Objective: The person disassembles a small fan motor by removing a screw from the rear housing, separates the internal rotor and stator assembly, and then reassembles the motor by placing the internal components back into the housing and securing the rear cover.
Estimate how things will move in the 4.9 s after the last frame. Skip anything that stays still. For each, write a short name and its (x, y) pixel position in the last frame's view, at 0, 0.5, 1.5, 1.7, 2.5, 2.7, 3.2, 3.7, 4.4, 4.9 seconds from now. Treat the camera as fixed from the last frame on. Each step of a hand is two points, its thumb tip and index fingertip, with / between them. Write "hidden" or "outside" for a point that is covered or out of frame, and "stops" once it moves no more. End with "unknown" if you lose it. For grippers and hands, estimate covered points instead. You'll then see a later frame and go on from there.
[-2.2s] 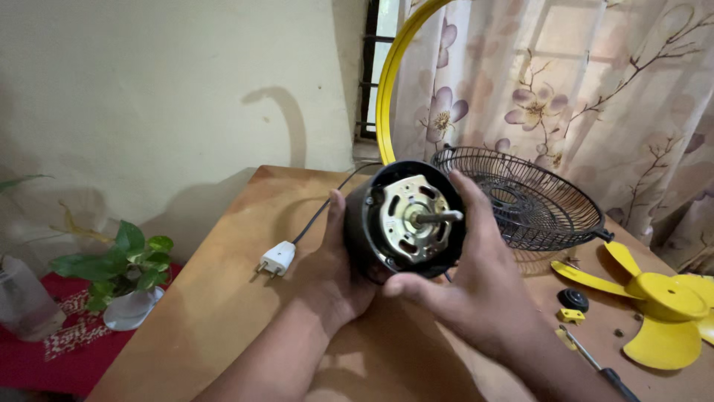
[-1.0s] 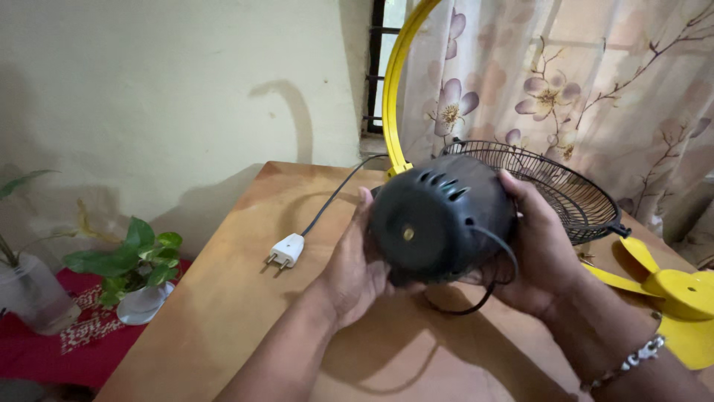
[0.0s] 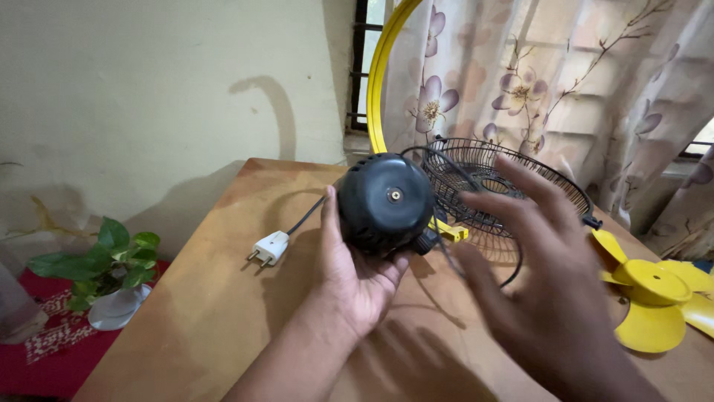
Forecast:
black-handled screwdriver: (596, 364) (596, 364) (512, 209) (516, 216) (514, 209) (518, 207) (529, 203) (512, 204) (499, 207) (513, 192)
left hand: (325, 191)/(380, 191) (312, 198)/(376, 193) (344, 198)/(410, 216) (340, 200)/(405, 216) (342, 200)/(406, 217) (348, 201)/(405, 218) (337, 201)/(397, 215) (345, 202)/(400, 219) (351, 207)/(404, 221) (352, 205)/(407, 219)
right hand: (459, 259)/(471, 209) (625, 387)/(650, 366) (541, 206)/(564, 194) (533, 202)/(561, 190) (533, 200)/(560, 190) (537, 193)/(562, 186) (557, 186)/(576, 188) (529, 189)/(556, 186) (498, 210)/(519, 195) (560, 176)/(569, 172)

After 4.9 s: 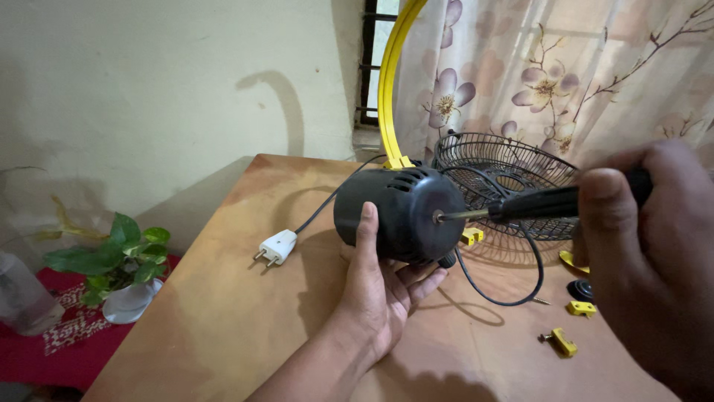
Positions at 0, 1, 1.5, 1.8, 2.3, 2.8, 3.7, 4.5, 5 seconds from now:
black-handled screwdriver: (540, 203) (535, 219) (521, 226) (510, 198) (503, 196) (517, 188) (389, 293) (556, 210) (525, 210)
left hand: (363, 211)/(421, 225) (362, 214)/(415, 228) (353, 212)/(418, 225) (349, 211)/(417, 221) (340, 212)/(409, 220) (344, 213)/(413, 227) (341, 220)/(419, 227) (348, 216)/(411, 225) (347, 217)/(413, 227)
right hand: (592, 187)/(601, 182) (560, 219)/(600, 178) (540, 224)/(569, 210) (509, 204)/(562, 162) (524, 217)/(584, 148) (573, 181)/(621, 134) (381, 316)/(391, 260) (524, 207)/(571, 187) (498, 212)/(537, 195)

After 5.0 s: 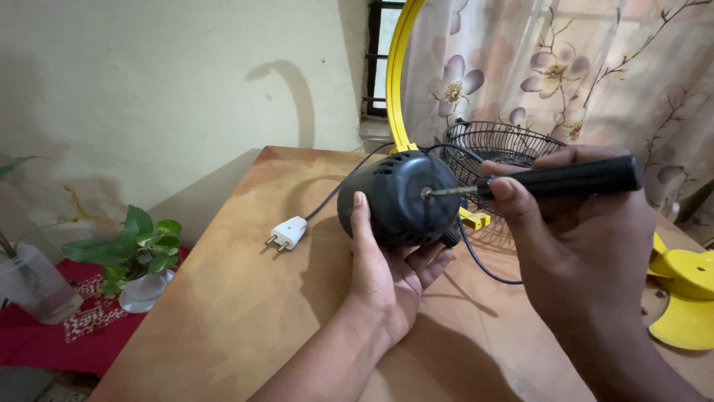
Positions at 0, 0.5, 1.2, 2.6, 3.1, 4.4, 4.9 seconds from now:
black-handled screwdriver: (532, 183) (507, 185) (521, 161) (563, 173) (570, 220) (545, 268) (548, 256)
left hand: (354, 198)/(419, 208) (358, 201)/(415, 211) (360, 200)/(420, 213) (357, 198)/(419, 210) (367, 198)/(425, 215) (382, 201)/(425, 211) (398, 201)/(424, 209)
right hand: (504, 186)/(544, 167) (470, 206)/(500, 173) (543, 142)/(567, 94) (622, 121)/(645, 97) (610, 224)/(634, 211) (574, 253)/(538, 252) (553, 260)/(531, 234)

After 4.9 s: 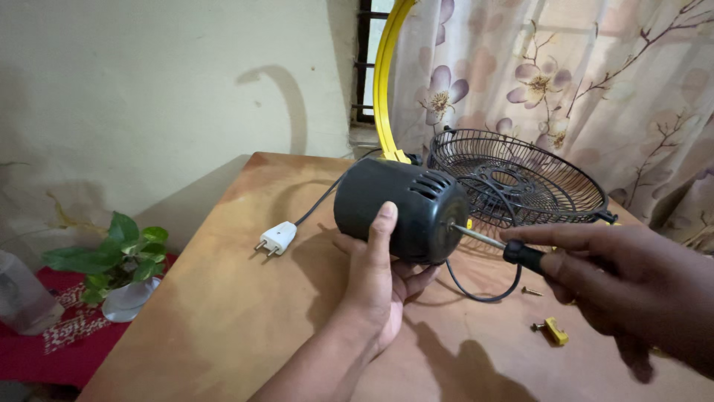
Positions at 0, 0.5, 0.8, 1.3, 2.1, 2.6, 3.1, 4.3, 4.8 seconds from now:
black fan motor: (400, 209) (403, 209) (405, 208) (404, 209) (393, 208) (388, 208) stops
black-handled screwdriver: (533, 259) (543, 277) (537, 259) (546, 264) (529, 230) (527, 199) (532, 195) (535, 205) (530, 215)
left hand: (387, 207)/(413, 214) (389, 207)/(394, 206) (395, 209)/(391, 214) (387, 206)/(409, 211) (373, 205)/(399, 212) (364, 206)/(404, 219) (365, 199)/(379, 216) (361, 204)/(406, 218) (359, 204)/(398, 219)
right hand: (538, 263)/(517, 238) (544, 252)/(525, 278) (532, 290)/(510, 262) (554, 257)/(511, 243) (557, 224)/(548, 214) (571, 186)/(572, 169) (558, 203)/(585, 157) (574, 204)/(603, 178) (567, 204)/(595, 189)

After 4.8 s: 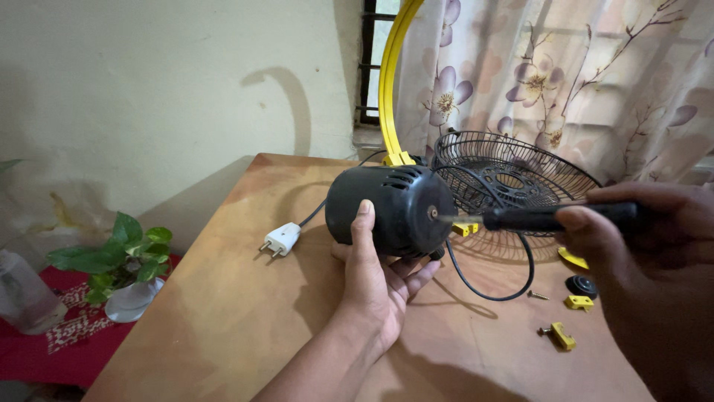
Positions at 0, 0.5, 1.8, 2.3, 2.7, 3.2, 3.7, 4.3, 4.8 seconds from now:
black-handled screwdriver: (535, 219) (537, 216) (518, 200) (523, 207) (522, 211) (519, 210) (543, 214) (530, 213) (530, 209)
right hand: (573, 208)/(601, 193) (573, 212)/(598, 194) (555, 206)/(553, 178) (574, 200)/(578, 190) (555, 202)/(564, 181) (552, 232)/(553, 215) (537, 204)/(591, 157) (568, 213)/(571, 199) (555, 214)/(577, 178)

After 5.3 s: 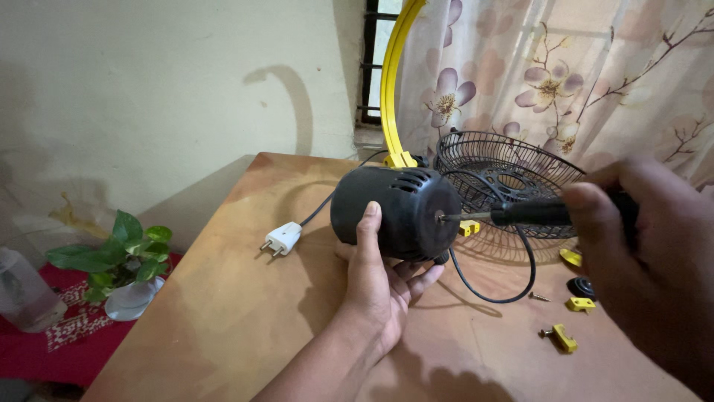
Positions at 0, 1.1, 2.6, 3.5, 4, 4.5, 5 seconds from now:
black-handled screwdriver: (533, 212) (541, 222) (535, 224) (525, 236) (521, 263) (515, 321) (476, 300)
left hand: (370, 208)/(417, 222) (370, 208)/(414, 220) (366, 208)/(414, 222) (367, 208)/(412, 222) (363, 210)/(409, 221) (370, 212)/(397, 220) (380, 210)/(369, 220)
right hand: (578, 208)/(580, 198) (562, 220)/(565, 181) (560, 238)/(562, 199) (546, 258)/(534, 234) (531, 294)/(532, 248) (517, 340)/(532, 317) (450, 223)/(452, 230)

